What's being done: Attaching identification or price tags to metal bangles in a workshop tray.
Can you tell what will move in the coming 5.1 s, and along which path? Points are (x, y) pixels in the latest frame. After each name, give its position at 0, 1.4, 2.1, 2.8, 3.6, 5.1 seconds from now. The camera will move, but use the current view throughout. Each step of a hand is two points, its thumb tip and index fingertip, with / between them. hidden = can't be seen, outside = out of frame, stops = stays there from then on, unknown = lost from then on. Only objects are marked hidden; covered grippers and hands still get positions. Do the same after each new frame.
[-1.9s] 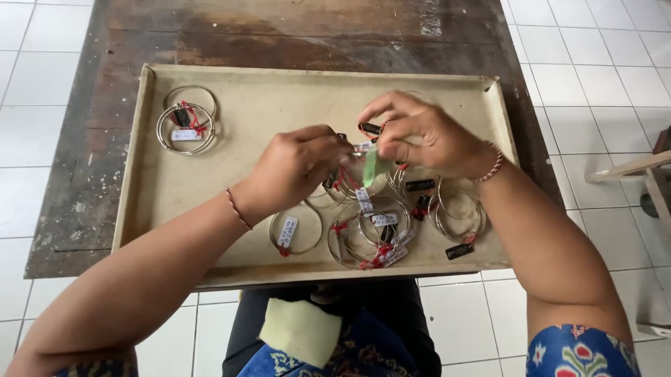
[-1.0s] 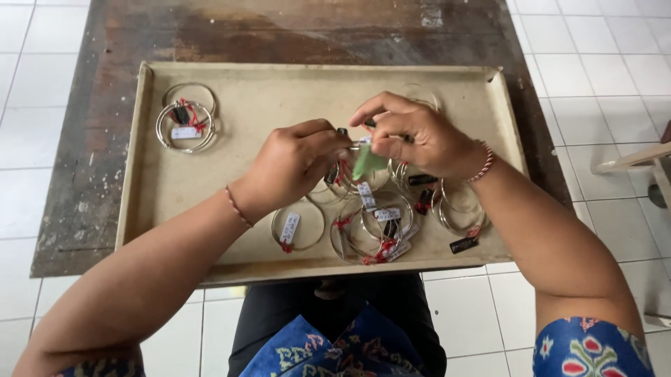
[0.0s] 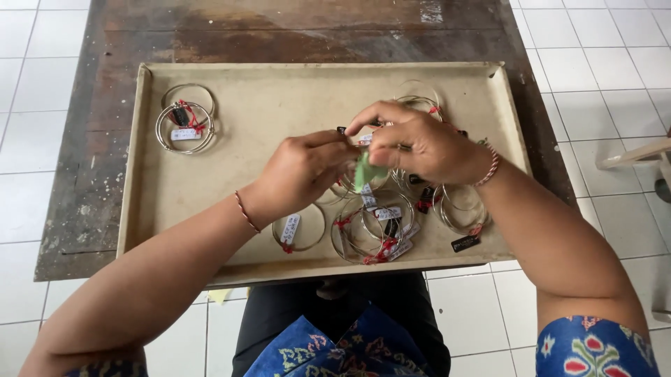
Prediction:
left hand: (351, 165)/(357, 158) (344, 153)/(354, 150) (344, 155)/(355, 151) (347, 159)/(355, 159) (351, 163)/(360, 159) (348, 158)/(351, 156)
right hand: (368, 158)/(379, 169) (367, 144)/(376, 151) (369, 154)/(375, 161) (366, 158)/(377, 170) (369, 163)/(381, 173) (364, 163)/(377, 167)

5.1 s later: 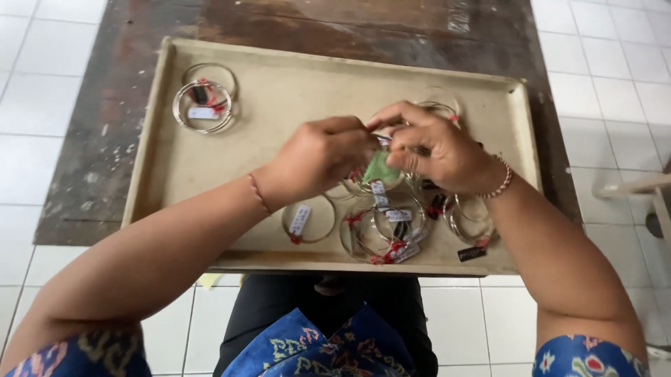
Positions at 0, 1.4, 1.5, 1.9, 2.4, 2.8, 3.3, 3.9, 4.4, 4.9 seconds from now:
small green cloth: (380, 168) (400, 158) (381, 165) (397, 158) (380, 165) (397, 152) (393, 152) (381, 169) (373, 171) (384, 158)
left hand: (369, 155)/(373, 153) (367, 147)/(375, 147) (369, 153)/(376, 149) (363, 141)/(374, 140) (371, 156)/(375, 158) (363, 140)/(370, 145) (368, 138)/(370, 148) (376, 150)/(371, 157) (373, 154)/(368, 158) (362, 139)/(364, 142)
right hand: (384, 162)/(395, 167) (406, 147)/(410, 161) (392, 155)/(399, 163) (405, 147)/(406, 161) (388, 154)/(394, 162) (407, 145)/(404, 151) (401, 142)/(402, 152) (387, 154)/(398, 165) (382, 163)/(389, 169) (397, 149)/(398, 163)

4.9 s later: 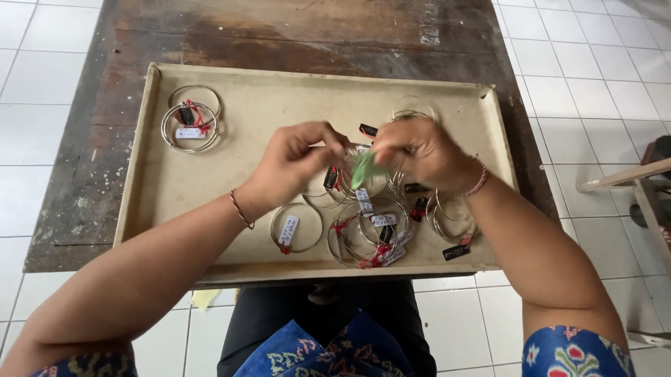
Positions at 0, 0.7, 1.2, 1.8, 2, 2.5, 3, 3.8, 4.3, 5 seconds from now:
small green cloth: (365, 168) (369, 163) (358, 181) (362, 181) (372, 167) (365, 179) (365, 174) (366, 180) (360, 183) (363, 187)
silver bangle with tags: (355, 150) (355, 150) (357, 162) (357, 162) (354, 155) (355, 162) (356, 158) (359, 165) stops
left hand: (342, 150)/(345, 153) (346, 147)/(353, 166) (349, 165)/(355, 165) (350, 164)/(350, 174) (343, 150)/(343, 173) (349, 158)/(349, 174) (347, 160)/(349, 171) (356, 172)/(358, 166) stops
right hand: (376, 158)/(379, 171) (378, 149)/(375, 158) (360, 168)/(378, 182) (364, 168)/(373, 177) (381, 153)/(381, 165) (370, 166)/(377, 181) (366, 165)/(377, 172) (367, 170)/(374, 178) (361, 170)/(371, 181) (364, 174)/(373, 185)

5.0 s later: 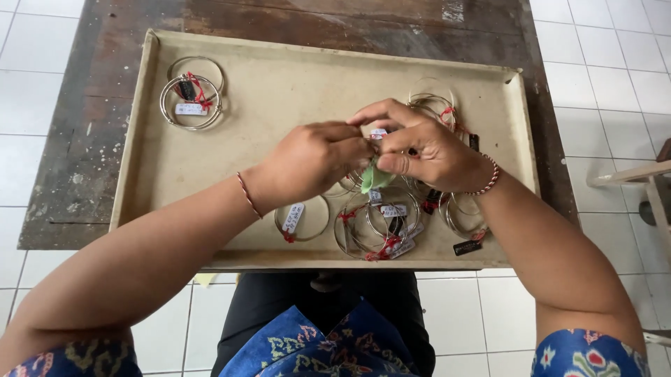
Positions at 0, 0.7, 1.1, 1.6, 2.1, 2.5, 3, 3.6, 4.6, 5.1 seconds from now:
small green cloth: (374, 176) (389, 160) (388, 160) (387, 161) (388, 162) (388, 159) (384, 164) (390, 157) (367, 171) (373, 166)
left hand: (366, 160)/(365, 154) (364, 154)/(368, 147) (363, 145)/(369, 143) (357, 147)/(366, 140) (367, 153)/(370, 146) (365, 146)/(369, 139) (366, 155)/(371, 150) (363, 147)/(369, 149) (357, 158)/(366, 154) (360, 155)/(368, 153)
right hand: (377, 162)/(385, 175) (391, 145)/(399, 155) (396, 149)/(403, 158) (394, 149)/(400, 155) (391, 150)/(398, 158) (396, 148)/(399, 157) (389, 149)/(394, 159) (393, 143)/(401, 155) (370, 155)/(383, 162) (378, 150)/(387, 161)

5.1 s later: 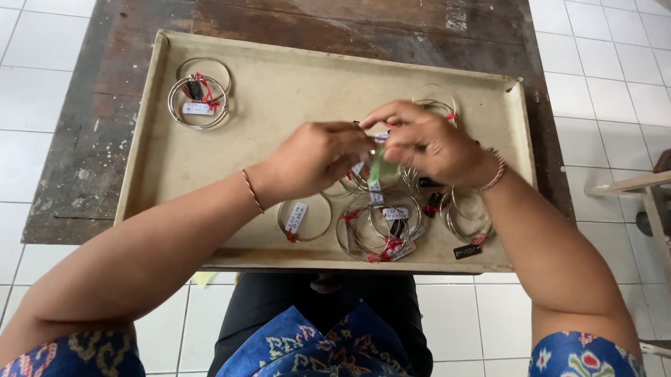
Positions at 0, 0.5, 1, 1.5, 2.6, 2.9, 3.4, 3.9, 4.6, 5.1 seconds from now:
small green cloth: (377, 168) (393, 149) (398, 140) (391, 115) (409, 254) (409, 258) (389, 264) (391, 260) (378, 255) (395, 253)
silver bangle with tags: (374, 149) (378, 137) (383, 125) (372, 102) (386, 242) (389, 243) (379, 255) (381, 256) (381, 245) (388, 254)
left hand: (364, 157)/(373, 155) (364, 143)/(372, 145) (364, 125)/(374, 135) (360, 104)/(361, 118) (365, 240)/(377, 243) (367, 243)/(379, 244) (365, 242)/(368, 260) (376, 249)/(375, 260) (378, 244)/(374, 246) (379, 249)/(378, 246)
right hand: (383, 152)/(391, 163) (400, 133)/(408, 144) (408, 125)/(405, 140) (398, 101)/(395, 111) (422, 248)/(411, 244) (426, 252)/(413, 247) (404, 266)/(398, 259) (406, 264)/(401, 258) (388, 251)/(393, 247) (405, 253)/(403, 245)

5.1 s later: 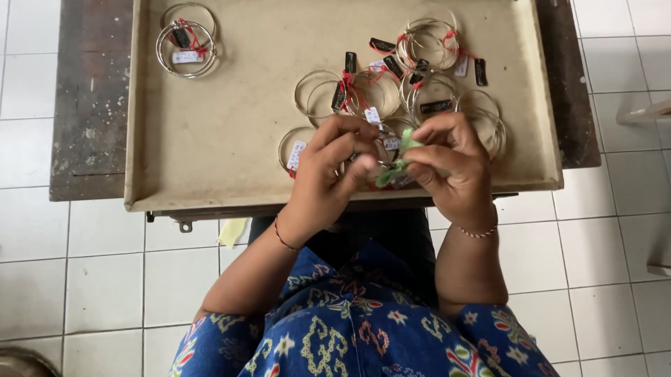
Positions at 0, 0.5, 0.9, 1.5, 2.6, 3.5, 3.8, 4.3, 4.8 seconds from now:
small green cloth: (395, 168) (384, 171) (388, 178) (373, 184) (370, 187) (370, 181) (391, 175) (385, 178) (383, 181)
silver bangle with tags: (385, 162) (378, 155) (377, 163) (375, 157) (379, 158) (375, 154) (369, 160) (371, 164) (381, 157)
left hand: (375, 156)/(375, 158) (373, 155)/(374, 156) (365, 155)/(370, 156) (363, 156)/(367, 161) (377, 160)/(375, 162) (373, 156)/(373, 158) (352, 147)/(359, 161) (354, 151)/(358, 168) (374, 155)/(364, 171)
right hand: (404, 164)/(403, 159) (392, 163)/(399, 164) (396, 171)/(398, 169) (382, 173)/(387, 175) (378, 176)/(385, 180) (381, 169)/(382, 178) (402, 166)/(395, 170) (396, 170)/(393, 171) (393, 169)/(396, 172)

